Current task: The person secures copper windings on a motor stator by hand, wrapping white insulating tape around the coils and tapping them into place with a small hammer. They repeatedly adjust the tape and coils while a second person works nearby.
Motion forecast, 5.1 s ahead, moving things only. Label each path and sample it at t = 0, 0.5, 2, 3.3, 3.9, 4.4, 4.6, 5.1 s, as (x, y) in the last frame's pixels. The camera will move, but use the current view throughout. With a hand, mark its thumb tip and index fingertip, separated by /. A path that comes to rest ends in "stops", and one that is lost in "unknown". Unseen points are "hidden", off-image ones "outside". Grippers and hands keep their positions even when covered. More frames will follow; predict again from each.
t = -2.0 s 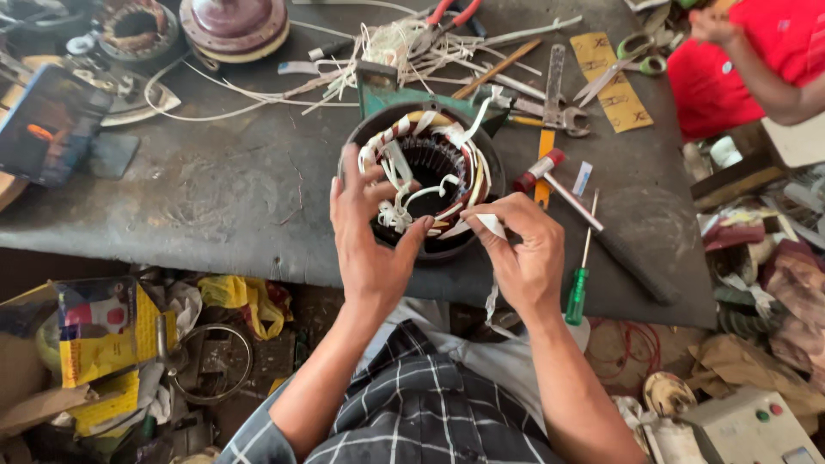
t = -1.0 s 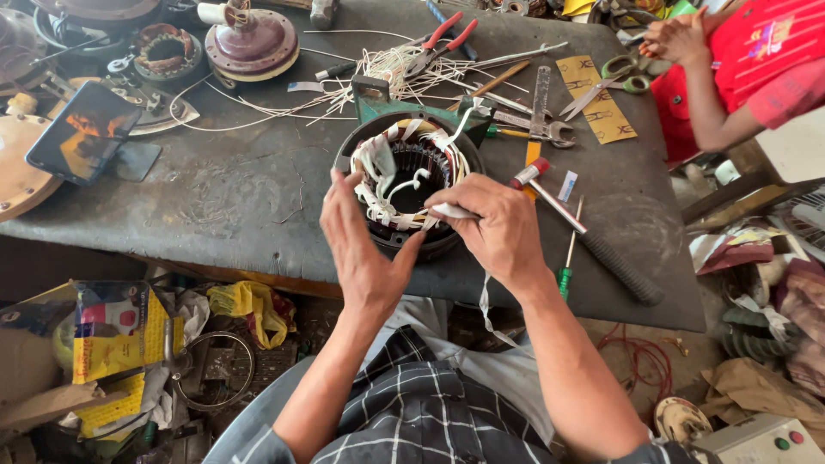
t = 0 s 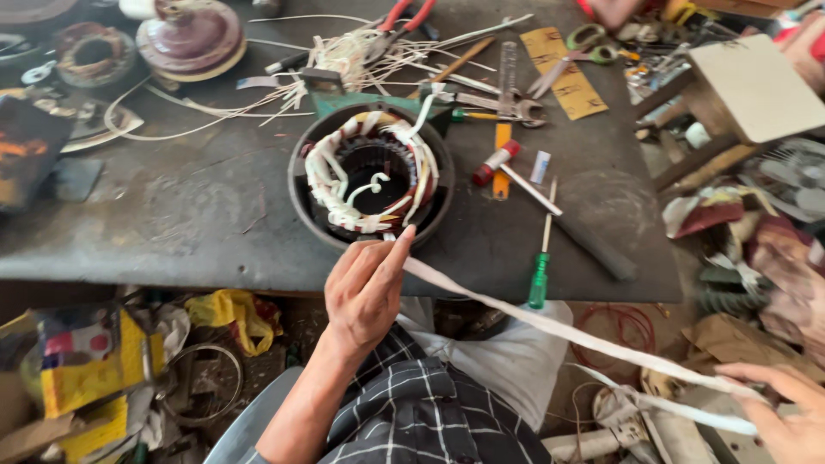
long white insulating tape strip: (599, 345) (600, 358) (486, 349) (457, 321) (443, 230) (432, 200) stops
left hand: (397, 256)/(407, 227) (417, 272)/(427, 252) (461, 310)/(450, 275) (438, 280)/(427, 282) (427, 270)/(413, 276) (417, 266)/(404, 277) (413, 272)/(409, 271) (420, 280)/(413, 282)
right hand: (721, 379)/(713, 353) (762, 398)/(768, 389) (500, 290)/(505, 273) (465, 280)/(453, 262) (419, 153)/(408, 144) (409, 167)/(394, 162) (403, 169)/(388, 162) (409, 173)/(390, 163)

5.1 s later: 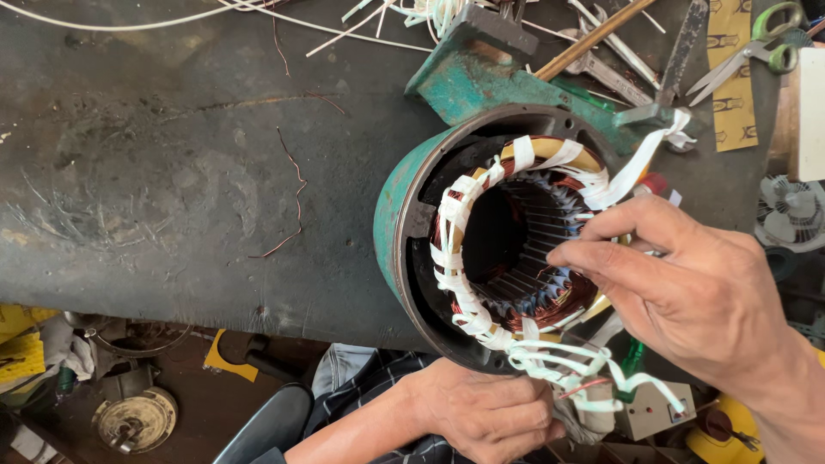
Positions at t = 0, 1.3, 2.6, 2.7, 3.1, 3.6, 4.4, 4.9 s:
long white insulating tape strip: (606, 333) (597, 340) (613, 377) (617, 383) (619, 384) outside outside (503, 439)
left hand: (549, 420)/(535, 415) (548, 409)/(533, 405) (551, 415)/(576, 402) (554, 416)/(590, 409) (580, 391)/(617, 392) (586, 399)/(594, 404) (587, 446)/(590, 390) (631, 442)/(630, 362)
right hand: (579, 269)/(558, 248) (596, 285)/(565, 266) (582, 306)/(566, 298) (580, 307)/(562, 299) (569, 293)/(544, 271) (659, 454)/(630, 404) (678, 446)/(667, 439) (580, 390)/(592, 374)

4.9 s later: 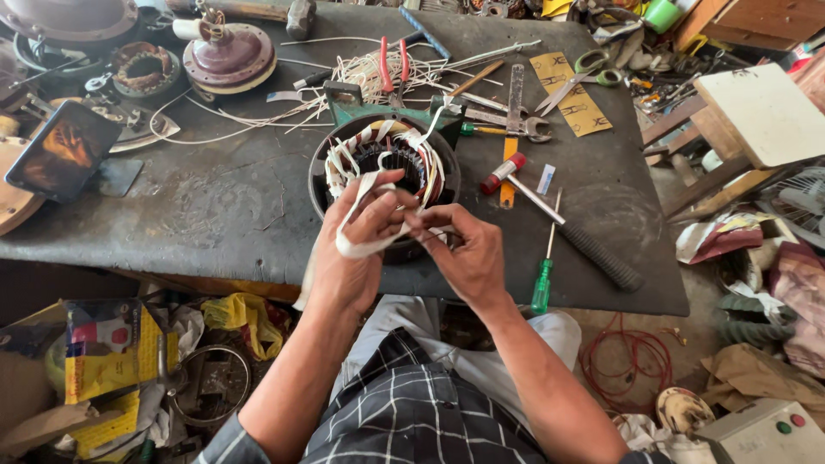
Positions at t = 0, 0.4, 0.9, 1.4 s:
long white insulating tape strip: (351, 242) (410, 178) (405, 144) (410, 230)
left hand: (388, 198)/(397, 175) (423, 164)/(428, 129) (417, 150)/(412, 134) (410, 251)/(404, 231)
right hand: (417, 232)/(419, 218) (414, 211)/(425, 203) (411, 188)/(421, 185) (401, 179)/(408, 174)

